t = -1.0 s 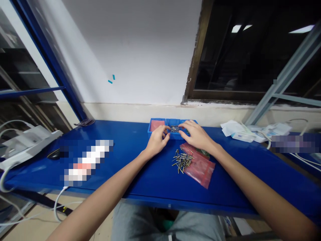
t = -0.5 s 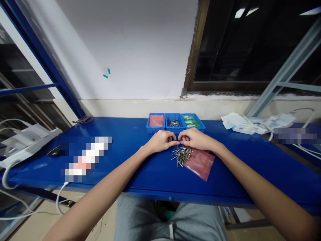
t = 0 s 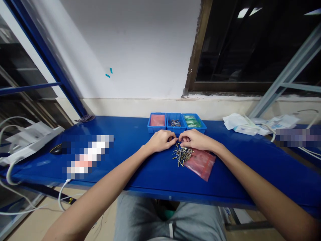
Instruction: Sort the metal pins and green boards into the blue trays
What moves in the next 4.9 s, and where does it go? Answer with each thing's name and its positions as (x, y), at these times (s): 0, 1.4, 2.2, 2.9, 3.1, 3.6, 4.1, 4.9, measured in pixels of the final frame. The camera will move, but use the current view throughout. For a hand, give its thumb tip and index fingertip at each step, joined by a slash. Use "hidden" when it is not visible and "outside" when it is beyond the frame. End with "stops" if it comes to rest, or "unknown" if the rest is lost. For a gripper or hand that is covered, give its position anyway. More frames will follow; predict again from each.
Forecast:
metal pin: (178, 143) (177, 137) (175, 135) (175, 134) (175, 134) (177, 130) stops
left hand: (176, 139)/(175, 141) (179, 141)/(174, 140) (174, 138)/(173, 138) (175, 137)/(171, 138) (175, 136)/(171, 137) (174, 133)/(176, 130) (175, 133)/(175, 132) (174, 132)/(176, 129)
right hand: (181, 145)/(180, 144) (177, 137)/(178, 136) (177, 134)/(177, 136) (178, 134)/(176, 136) (178, 135)/(175, 135) (180, 130)/(178, 135) stops

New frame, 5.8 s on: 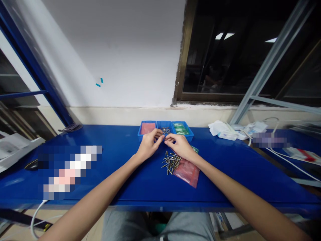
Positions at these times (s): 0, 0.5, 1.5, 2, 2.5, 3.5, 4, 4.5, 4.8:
metal pin: hidden hidden hidden (167, 151) (167, 151) (166, 147) (167, 147) (165, 142) (165, 142)
left hand: (164, 136)/(163, 135) (165, 140)/(167, 138) (159, 136)/(158, 134) (159, 138)/(161, 137) (160, 140)/(163, 139) (161, 142)/(164, 141) (160, 152)/(160, 148) (164, 143)/(164, 146) (164, 142)/(165, 143)
right hand: (165, 141)/(164, 142) (167, 139)/(166, 142) (168, 134)/(167, 134) (167, 153)/(166, 152) (169, 150)/(167, 152) (170, 149)/(169, 153) (173, 146)/(171, 149) (168, 142)/(167, 144) (167, 143)/(167, 146)

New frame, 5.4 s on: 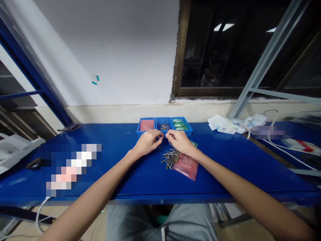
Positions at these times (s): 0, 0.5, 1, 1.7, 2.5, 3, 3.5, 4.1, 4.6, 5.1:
left hand: (162, 138)/(164, 137) (165, 138)/(168, 136) (163, 135)/(165, 129) (162, 137)/(165, 135) (163, 134)/(164, 135) (164, 136)/(162, 139) (158, 133)/(161, 133) (162, 134)/(160, 136) (162, 134)/(164, 129) (162, 136)/(167, 133)

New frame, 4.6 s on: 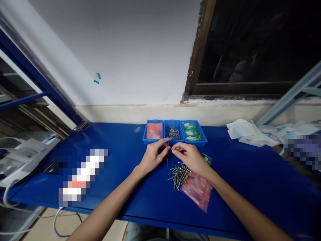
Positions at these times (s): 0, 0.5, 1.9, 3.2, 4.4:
metal pin: (168, 162) (168, 162) hidden (173, 149) (170, 149)
left hand: (170, 149)/(172, 141) (170, 150)/(176, 147) (165, 147)/(168, 144) (169, 149)/(171, 150) (171, 151)/(173, 148)
right hand: (172, 150)/(171, 152) (172, 149)/(171, 153) (168, 162)/(166, 162) (179, 153)/(174, 154) (173, 149)/(175, 156)

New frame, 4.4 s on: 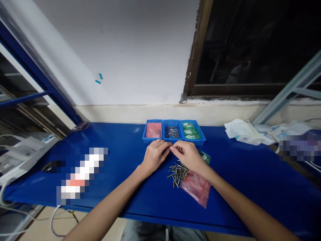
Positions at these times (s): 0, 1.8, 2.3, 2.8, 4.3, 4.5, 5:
metal pin: (171, 147) hidden hidden hidden (178, 142) (176, 141) (175, 142)

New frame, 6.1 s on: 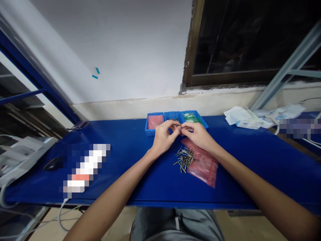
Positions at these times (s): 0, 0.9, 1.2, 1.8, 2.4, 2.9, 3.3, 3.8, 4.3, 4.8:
metal pin: hidden hidden hidden hidden (181, 146) (178, 137) (177, 136) stops
left hand: (179, 127)/(180, 125) (178, 129)/(180, 128) (178, 126)/(176, 122) (172, 128)/(174, 123) (173, 133)/(177, 130) (176, 138)/(175, 138) (175, 136)/(177, 132) (174, 137)/(176, 135) (176, 137)/(178, 135) (175, 136)/(176, 133)
right hand: (180, 130)/(177, 131) (182, 129)/(178, 129) (180, 127)/(178, 128) (180, 140)/(177, 142) (183, 143)/(183, 147) (183, 134)/(181, 137) (181, 136)/(180, 140) (177, 136)/(180, 141) (179, 137)/(178, 140) (179, 135)/(179, 140)

